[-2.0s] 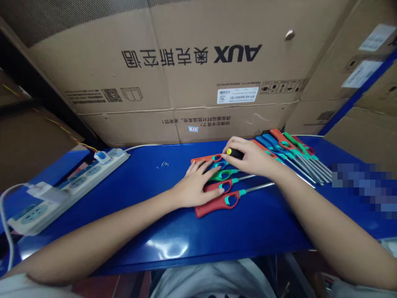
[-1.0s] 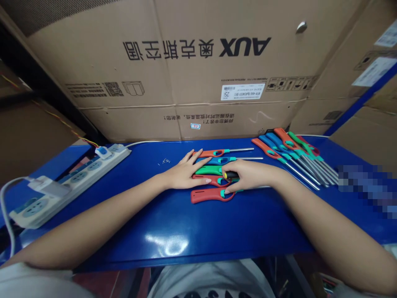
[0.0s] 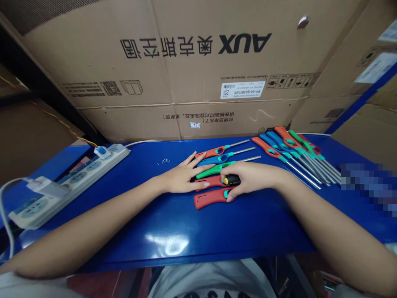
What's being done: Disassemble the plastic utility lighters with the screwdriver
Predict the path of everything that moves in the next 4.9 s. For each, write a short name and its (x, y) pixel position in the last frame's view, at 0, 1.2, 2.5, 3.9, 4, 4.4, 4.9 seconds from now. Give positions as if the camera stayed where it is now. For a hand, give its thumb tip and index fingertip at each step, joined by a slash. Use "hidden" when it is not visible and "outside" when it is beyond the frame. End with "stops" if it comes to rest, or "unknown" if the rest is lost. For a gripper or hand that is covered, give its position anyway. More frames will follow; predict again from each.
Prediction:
black and yellow screwdriver: (233, 180) (195, 144) hidden (196, 169) (198, 166) (195, 168) (196, 171)
red utility lighter: (220, 196) (221, 193) (201, 195) (209, 193) (218, 192) (209, 194) (217, 193)
red utility lighter: (216, 181) (205, 177) stops
green utility lighter: (215, 170) (204, 169) hidden hidden hidden hidden hidden
left hand: (208, 186)/(215, 165) (202, 198)/(202, 192) (204, 197)/(202, 193) (204, 198)/(204, 191) (203, 198)/(205, 191) (204, 198)/(201, 192) (204, 197)/(201, 193)
right hand: (228, 202)/(231, 185) (177, 136)/(182, 126) (182, 173)/(180, 168) (191, 169)/(188, 162) (188, 168)/(194, 163) (191, 169)/(185, 165) (189, 170)/(192, 167)

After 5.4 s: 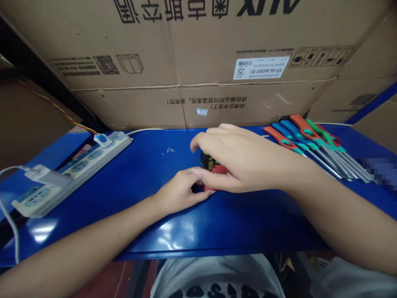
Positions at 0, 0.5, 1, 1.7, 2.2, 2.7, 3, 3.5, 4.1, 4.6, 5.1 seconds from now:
black and yellow screwdriver: (208, 162) (206, 159) (206, 160) (209, 159) (207, 162) (206, 161) (207, 160) (205, 158) (206, 158) (213, 143) (211, 144)
red utility lighter: (210, 188) (216, 187) (216, 188) (227, 187) (216, 187) (214, 187) (211, 188) (218, 186) (227, 186) (231, 185) (231, 185)
right hand: (197, 168)/(198, 158) (200, 162)/(196, 154) (201, 161)/(195, 156) (198, 162)/(200, 157) (198, 167)/(196, 160) (201, 163)/(191, 150) (202, 165)/(197, 156) (200, 160)/(194, 152) (203, 162)/(199, 155) (208, 140)/(210, 137) (197, 138)/(213, 137)

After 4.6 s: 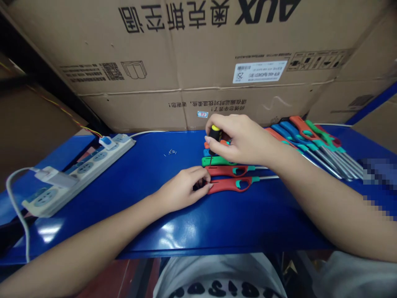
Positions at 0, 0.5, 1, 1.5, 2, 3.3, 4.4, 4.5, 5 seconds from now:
left hand: (210, 185)/(210, 186) (214, 184)/(208, 186) (216, 184)/(209, 184) (218, 184)/(211, 184) (212, 189)/(207, 191) (187, 155)/(180, 158) (208, 175)/(204, 168) (208, 175)/(207, 165) (206, 176)/(210, 168)
right hand: (209, 141)/(210, 138) (199, 140)/(213, 138) (199, 146)/(205, 142) (201, 145)/(203, 139) (205, 146)/(204, 138) (204, 145)/(200, 136) (200, 144)/(198, 132) (198, 145)/(203, 137) (199, 148)/(203, 140)

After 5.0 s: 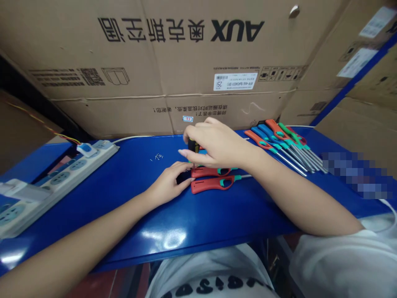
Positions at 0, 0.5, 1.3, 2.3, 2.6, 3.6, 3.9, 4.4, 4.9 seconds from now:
red utility lighter: (213, 172) (203, 174) (202, 179) (213, 177) (213, 176) (213, 177) (213, 177) (202, 180) (204, 179)
left hand: (192, 178)/(196, 170) (194, 179)/(198, 170) (197, 184)/(199, 175) (199, 183)/(196, 178) stops
right hand: (182, 151)/(186, 143) (185, 150)/(180, 143) (187, 153)/(182, 148) (182, 154)/(187, 152) (184, 154)/(189, 154) (183, 152)/(181, 143) (179, 159)/(185, 152) (185, 158)/(183, 152) (189, 156)/(182, 149)

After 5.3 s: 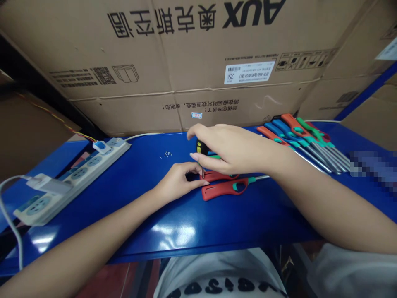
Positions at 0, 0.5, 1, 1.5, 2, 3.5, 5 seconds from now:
black and yellow screwdriver: (202, 150) (234, 128) (235, 140) (235, 141) (232, 142) (204, 141) (202, 142)
left hand: (208, 182)/(204, 178) (208, 179)/(205, 180) (208, 180)/(206, 181) (207, 179)/(202, 179) (209, 177)/(201, 179) (200, 168)/(191, 151) (215, 194)/(210, 158)
right hand: (195, 155)/(190, 143) (228, 125)/(232, 124) (231, 139)/(237, 142) (231, 140)/(239, 144) (225, 142)/(235, 145) (193, 142)/(202, 132) (192, 140)/(196, 139)

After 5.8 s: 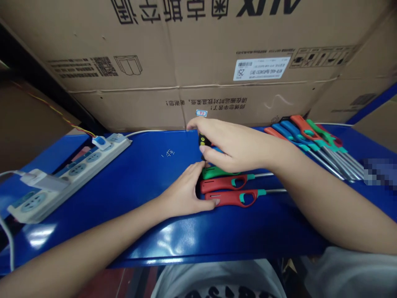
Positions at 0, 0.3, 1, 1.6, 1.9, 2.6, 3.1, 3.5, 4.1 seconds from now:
left hand: (217, 199)/(215, 164) (197, 183)/(212, 164) (201, 177)/(212, 165) (206, 174)/(212, 166) (207, 176)/(211, 167) (204, 178)/(211, 168) (206, 178)/(213, 168) (206, 178)/(211, 169) (207, 177)/(207, 172)
right hand: (198, 147)/(192, 140) (199, 145)/(198, 140) (206, 142)/(199, 139) (206, 144)/(198, 137) (205, 146)/(198, 137) (206, 142)/(202, 141) (206, 143)/(201, 136) (210, 147)/(199, 139) (202, 149)/(198, 145)

